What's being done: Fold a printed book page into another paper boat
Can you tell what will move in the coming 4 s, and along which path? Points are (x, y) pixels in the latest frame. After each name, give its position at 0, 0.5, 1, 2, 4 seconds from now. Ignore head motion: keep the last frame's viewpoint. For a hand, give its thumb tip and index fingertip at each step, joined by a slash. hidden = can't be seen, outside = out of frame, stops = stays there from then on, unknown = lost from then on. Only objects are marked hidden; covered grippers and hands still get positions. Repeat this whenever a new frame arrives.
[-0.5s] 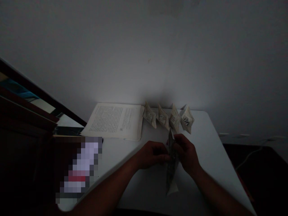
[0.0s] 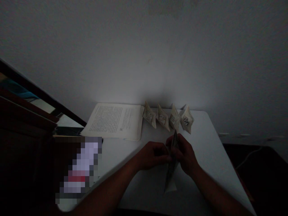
folded printed book page: (171, 162) (169, 158) (167, 158) (172, 153) (174, 153)
left hand: (172, 160)/(165, 160) (168, 153)/(163, 158) (164, 150)/(160, 156) (159, 141)/(157, 137) (158, 141)/(159, 139)
right hand: (170, 148)/(170, 144) (172, 147)/(173, 145) (173, 148)/(169, 137) (181, 140)/(180, 135) (173, 142)/(168, 141)

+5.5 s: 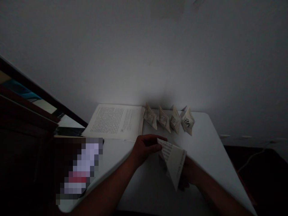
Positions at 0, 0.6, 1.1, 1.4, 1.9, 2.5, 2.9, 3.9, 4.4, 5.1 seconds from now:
folded printed book page: (173, 160) (167, 154) (159, 146) (158, 143) (157, 139) (157, 140) (161, 147) (162, 153) stops
left hand: (162, 147)/(165, 140) (159, 143)/(158, 137) (151, 134)/(150, 131) (150, 134)/(149, 130) (149, 132)/(147, 129) (149, 132)/(146, 130) (158, 154)/(162, 141) (164, 158)/(164, 151) stops
right hand: (168, 169)/(167, 172) (169, 167)/(158, 155) (175, 150)/(175, 149) (169, 162)/(169, 137) (168, 152)/(167, 143) (167, 151)/(170, 139) (174, 148)/(172, 141) (174, 153)/(175, 152) stops

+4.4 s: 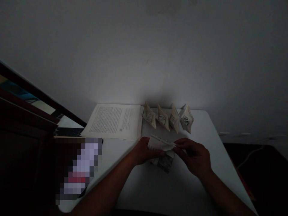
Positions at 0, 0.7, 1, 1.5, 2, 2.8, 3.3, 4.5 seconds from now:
folded printed book page: (162, 152) (161, 153) (161, 151) (162, 151) (162, 153) (162, 153) (163, 153) (163, 161)
right hand: (174, 149)/(175, 149) (174, 151)/(174, 149) (174, 150)/(175, 150) (178, 143)/(178, 140) (173, 147)/(172, 146) (172, 145)/(173, 147) (173, 144)/(173, 147) (167, 151)/(167, 154)

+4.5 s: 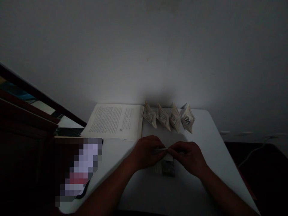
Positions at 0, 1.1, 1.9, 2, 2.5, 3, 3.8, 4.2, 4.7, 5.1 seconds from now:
folded printed book page: (164, 162) (166, 171) (168, 167) (169, 167) (167, 156) (166, 155) (167, 150) (171, 147) (168, 166) (165, 157)
left hand: (166, 152)/(166, 151) (161, 156)/(160, 158) (157, 152)/(151, 157) (157, 152)/(151, 156) (165, 148)/(163, 149) (164, 144)/(159, 152) (166, 148)/(165, 152) (155, 150)/(162, 134) (168, 159)/(171, 156) (169, 156)/(169, 153)
right hand: (168, 151)/(168, 154) (169, 153)/(170, 156) (172, 150)/(173, 153) (172, 150)/(173, 152) (175, 143)/(176, 146) (175, 142)/(176, 145) (178, 140)/(178, 142) (181, 138)/(182, 140) (172, 147)/(174, 149) (173, 146)/(172, 150)

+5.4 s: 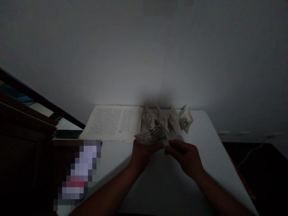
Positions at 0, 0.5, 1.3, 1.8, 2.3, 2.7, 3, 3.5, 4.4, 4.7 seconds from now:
folded printed book page: (153, 137) (158, 146) (160, 158) (161, 160) (161, 159) (160, 159) (161, 160) (160, 161) (162, 145) (161, 141)
left hand: (163, 145)/(159, 138) (160, 149)/(155, 137) (164, 154)/(160, 155) (161, 147)/(158, 155) (157, 140)/(153, 150) (156, 140)/(155, 148) (157, 140)/(152, 150) (155, 138)/(148, 149) (157, 143)/(156, 141) (159, 142)/(159, 138)
right hand: (167, 149)/(166, 147) (170, 150)/(172, 154) (169, 155)/(172, 159) (171, 154)/(173, 156) (172, 153)/(174, 155) (170, 153)/(173, 156) (171, 153)/(173, 156) (171, 154)/(174, 156) (176, 146)/(178, 148) (173, 145)/(174, 149)

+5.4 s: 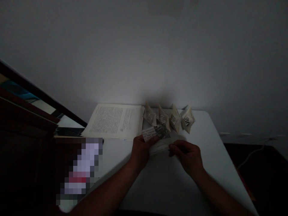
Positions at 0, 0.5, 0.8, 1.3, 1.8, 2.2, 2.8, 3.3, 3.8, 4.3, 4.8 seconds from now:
folded printed book page: (158, 140) (164, 139) (164, 142) (163, 142) (160, 148) (159, 150) (159, 167) (162, 169) (160, 172) (161, 168) (161, 167)
left hand: (158, 137)/(157, 135) (150, 132)/(151, 131) (156, 137)/(156, 133) (153, 136)/(154, 134) (155, 135)/(156, 137) (155, 137)/(156, 137) (158, 151)/(158, 150) (160, 154)/(162, 152) (166, 161)/(168, 160) (165, 157)/(163, 154) (165, 157)/(165, 155)
right hand: (170, 146)/(171, 150) (176, 144)/(176, 147) (177, 145)/(179, 149) (173, 145)/(175, 148) (171, 150)/(174, 154) (170, 151)/(174, 157) (173, 162)/(178, 164) (175, 162)/(179, 164) (171, 164)/(174, 167) (171, 155)/(173, 158) (171, 157)/(173, 160)

